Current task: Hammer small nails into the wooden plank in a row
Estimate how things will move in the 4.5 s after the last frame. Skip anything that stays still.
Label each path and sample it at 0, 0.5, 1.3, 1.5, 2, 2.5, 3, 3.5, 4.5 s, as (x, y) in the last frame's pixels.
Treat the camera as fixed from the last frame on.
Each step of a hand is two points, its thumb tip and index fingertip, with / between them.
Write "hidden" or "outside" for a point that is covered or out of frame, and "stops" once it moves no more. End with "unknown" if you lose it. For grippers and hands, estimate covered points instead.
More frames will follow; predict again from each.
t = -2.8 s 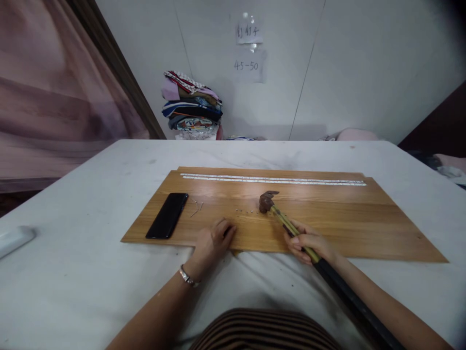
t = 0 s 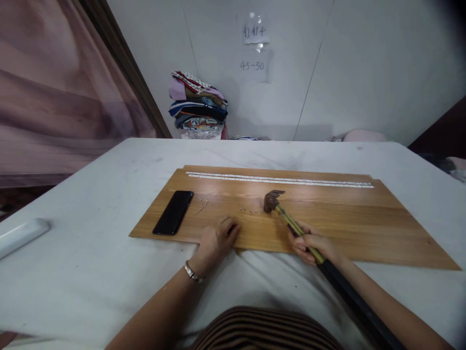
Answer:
claw hammer with yellow and black handle: (317, 256) (319, 258) (319, 258) (320, 257) (320, 257) (320, 256) (319, 256) (319, 255) (309, 261)
left hand: (237, 227)/(235, 231) (217, 215)/(218, 216) (196, 209)/(199, 211) (196, 211)/(198, 213) (194, 216)/(197, 219) (207, 217)/(208, 220) (214, 210)/(215, 206) (271, 244)/(272, 246) (291, 225)/(300, 242)
right hand: (297, 242)/(293, 235) (297, 244)/(295, 241) (297, 244)/(291, 237) (299, 244)/(294, 235) (299, 243)/(294, 233) (299, 242)/(294, 234) (298, 242)/(294, 234) (298, 241)/(286, 228) (288, 242)/(290, 239)

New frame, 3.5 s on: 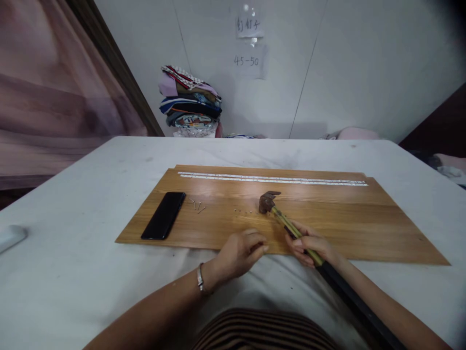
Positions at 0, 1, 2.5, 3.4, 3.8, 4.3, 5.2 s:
claw hammer with yellow and black handle: (315, 258) (305, 264) (305, 267) stops
left hand: (266, 247)/(267, 248) (286, 227)/(296, 244) (288, 231)/(294, 248) (289, 231)/(297, 248) (289, 230)/(300, 246) (280, 221)/(273, 242) (242, 223)/(238, 229)
right hand: (293, 244)/(282, 229) (284, 245)/(285, 241) (285, 246)/(282, 240) (285, 246)/(278, 235) (285, 246)/(282, 241) (287, 249)/(276, 231) (285, 249)/(280, 238)

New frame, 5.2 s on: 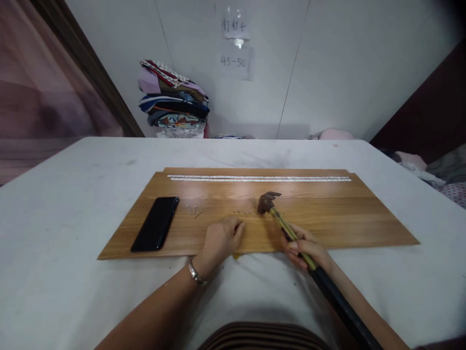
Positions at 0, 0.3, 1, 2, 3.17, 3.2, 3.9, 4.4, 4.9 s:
right hand: (289, 245)/(282, 235) (289, 245)/(287, 238) (290, 245)/(287, 239) (289, 245)/(287, 239) (289, 245)/(287, 239) (289, 245)/(287, 239) (289, 245)/(287, 239) (289, 246)/(286, 238) (290, 244)/(290, 241)

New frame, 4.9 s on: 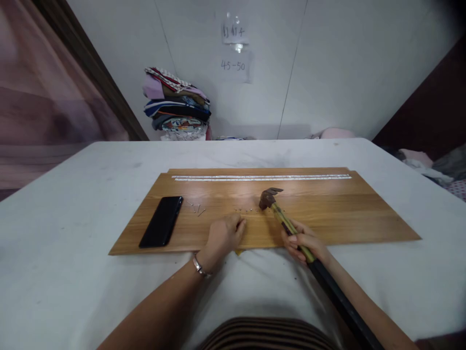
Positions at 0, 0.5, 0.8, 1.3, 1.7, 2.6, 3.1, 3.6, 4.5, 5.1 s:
left hand: (244, 222)/(239, 229) (244, 222)/(239, 228) (244, 222)/(239, 228) (244, 222)/(240, 229) (243, 222)/(239, 229) (244, 222)/(239, 229) (244, 223)/(240, 229) (210, 208)/(211, 209) (183, 199)/(185, 201) (189, 206)/(191, 210)

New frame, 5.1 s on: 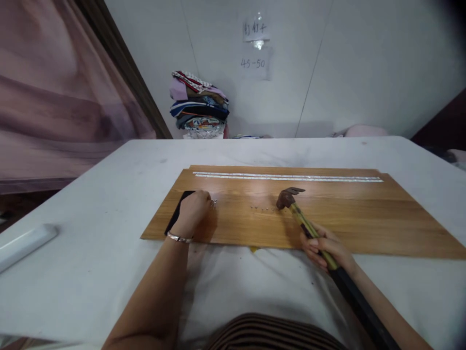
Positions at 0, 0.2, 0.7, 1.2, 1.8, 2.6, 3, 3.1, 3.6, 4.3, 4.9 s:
left hand: (208, 200)/(209, 203) (210, 197)/(210, 200) (249, 214)/(246, 219) stops
right hand: (308, 241)/(307, 237) (307, 241)/(306, 236) (306, 241)/(305, 235) (306, 242)/(301, 233) stops

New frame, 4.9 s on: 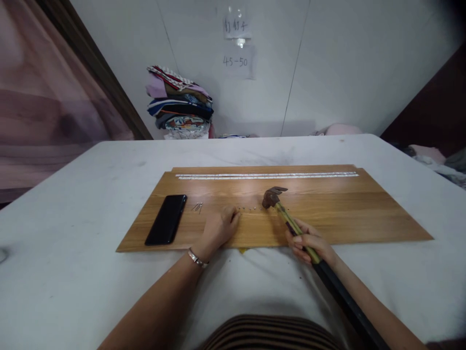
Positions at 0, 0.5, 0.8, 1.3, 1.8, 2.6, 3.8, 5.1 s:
left hand: (238, 214)/(235, 218) (238, 214)/(235, 218) (238, 214)/(235, 218) (237, 214)/(234, 218) (237, 214)/(234, 219) (238, 214)/(235, 218) (199, 209)/(200, 212) (196, 208)/(198, 210)
right hand: (292, 240)/(286, 230) (294, 240)/(287, 228) (293, 239)/(286, 229) (294, 239)/(290, 232) (293, 239)/(290, 232) (293, 239)/(287, 230) (296, 240)/(294, 234) (298, 236)/(301, 238)

